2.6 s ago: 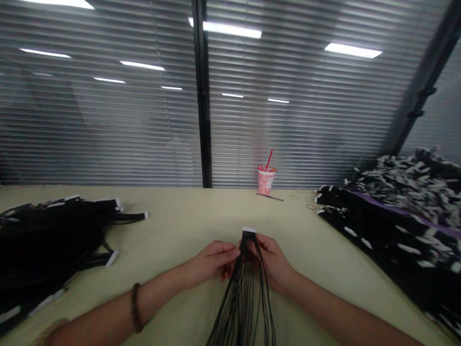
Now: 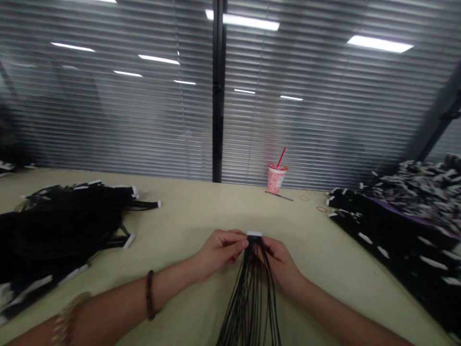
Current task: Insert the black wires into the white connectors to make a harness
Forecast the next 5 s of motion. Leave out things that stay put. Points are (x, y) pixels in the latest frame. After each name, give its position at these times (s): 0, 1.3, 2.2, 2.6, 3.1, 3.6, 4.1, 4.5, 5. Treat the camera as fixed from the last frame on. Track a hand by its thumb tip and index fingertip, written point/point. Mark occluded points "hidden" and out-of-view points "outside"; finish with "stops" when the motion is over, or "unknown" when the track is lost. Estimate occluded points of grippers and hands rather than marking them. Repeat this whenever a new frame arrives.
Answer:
black wire harness with white connectors: (251, 307) (251, 299) (246, 329) (247, 337) (250, 328) (249, 330) (248, 334) stops
left hand: (250, 245)/(256, 248) (250, 246)/(249, 249) (252, 248)/(250, 253) (251, 246)/(250, 253) (250, 244)/(256, 243) (250, 244)/(254, 248) (248, 250)/(252, 251) (249, 243)/(254, 248) (247, 249)/(245, 251)
right hand: (252, 249)/(243, 247) (248, 251)/(241, 250) (248, 254)/(247, 257) (250, 256)/(249, 254) (257, 250)/(250, 247) (255, 254)/(250, 250) (255, 258)/(248, 248) (256, 253)/(251, 251) (252, 259)/(247, 254)

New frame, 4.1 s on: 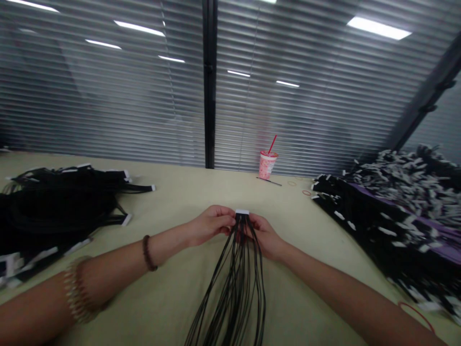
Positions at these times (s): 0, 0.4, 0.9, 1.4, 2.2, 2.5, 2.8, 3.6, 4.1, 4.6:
left hand: (236, 224)/(240, 224) (238, 218)/(242, 222) (236, 223)/(234, 225) (234, 226)/(232, 227) (232, 228)/(230, 226) (232, 229)/(230, 225) (231, 233)/(231, 226) (233, 230)/(229, 226) (237, 229)/(242, 227) (239, 227)/(241, 229)
right hand: (242, 228)/(237, 223) (243, 224)/(239, 225) (240, 229)/(236, 227) (239, 231)/(235, 230) (237, 232)/(234, 230) (238, 232)/(235, 231) (237, 231)/(235, 231) (237, 233)/(235, 229) (236, 234)/(244, 205) (239, 230)/(241, 203)

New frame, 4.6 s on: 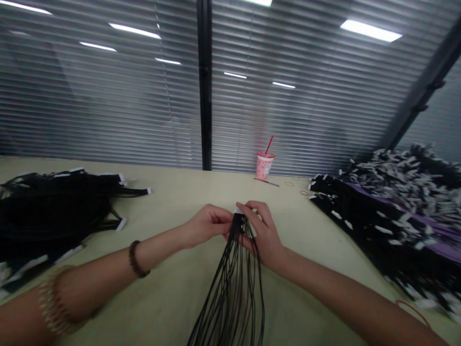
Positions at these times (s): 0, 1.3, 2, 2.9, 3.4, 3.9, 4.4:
black wire harness with white connectors: (234, 284) (254, 274) (247, 279) (241, 278) (238, 279) stops
left hand: (236, 229)/(239, 231) (244, 222)/(249, 234) (241, 219)/(246, 234) (239, 224)/(236, 232) (235, 231)/(238, 236) stops
right hand: (237, 233)/(238, 205) (245, 218)/(233, 208) (240, 230)/(232, 208) (234, 240)/(232, 210) (238, 250)/(230, 212) (236, 248)/(231, 211) (233, 243)/(231, 210)

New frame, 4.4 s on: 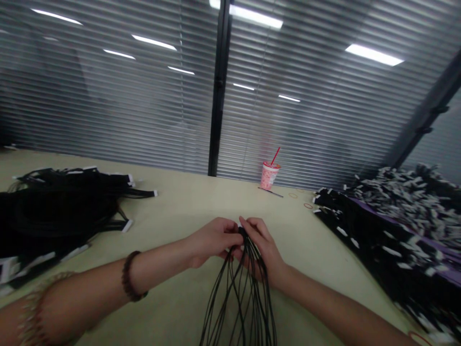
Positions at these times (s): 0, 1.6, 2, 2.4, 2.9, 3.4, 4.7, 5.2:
black wire harness with white connectors: (243, 291) (248, 254) (246, 246) (226, 250) (206, 239) (186, 218) stops
left hand: (244, 244)/(245, 244) (254, 174)/(266, 181) (268, 160)/(272, 171) (261, 163)/(268, 178) (234, 133)/(250, 142) (178, 101)/(193, 102) (180, 123)/(190, 121) (184, 127)/(195, 127)

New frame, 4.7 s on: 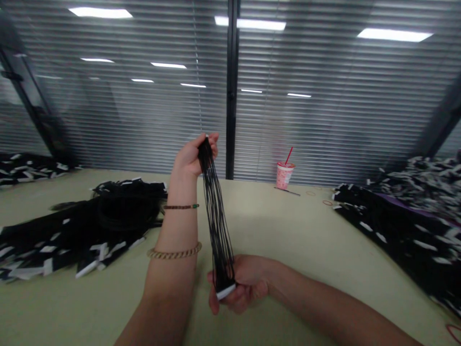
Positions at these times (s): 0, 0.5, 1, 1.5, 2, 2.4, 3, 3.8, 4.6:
black wire harness with white connectors: (217, 216) (218, 214) (232, 204) (232, 203) (232, 202) (234, 197) (241, 194) (289, 193) (305, 223)
left hand: (206, 135)/(214, 133) (209, 138)/(218, 137) (229, 143)/(237, 152) (232, 147)/(239, 152) (233, 146)/(243, 150) (233, 140)/(246, 144) (245, 145)/(253, 152) (253, 198)/(260, 193) (263, 210)/(269, 216)
right hand: (208, 280)/(212, 314) (210, 274)/(215, 304) (220, 252)/(220, 277) (219, 251)/(217, 276) (219, 249)/(213, 275) (218, 244)/(212, 273) (217, 250)/(214, 270) (245, 212)/(239, 222) (257, 213)/(250, 219)

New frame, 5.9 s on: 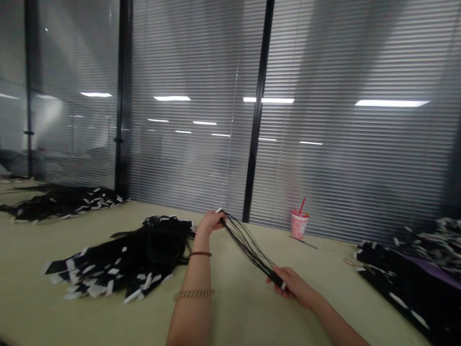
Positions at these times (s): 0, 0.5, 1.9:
black wire harness with white connectors: (249, 247) (230, 252) hidden
left hand: (228, 211)/(229, 214) (214, 214)/(216, 218) (217, 223)/(214, 224)
right hand: (272, 265)/(268, 282) (250, 286)/(249, 296) (244, 319)/(238, 320)

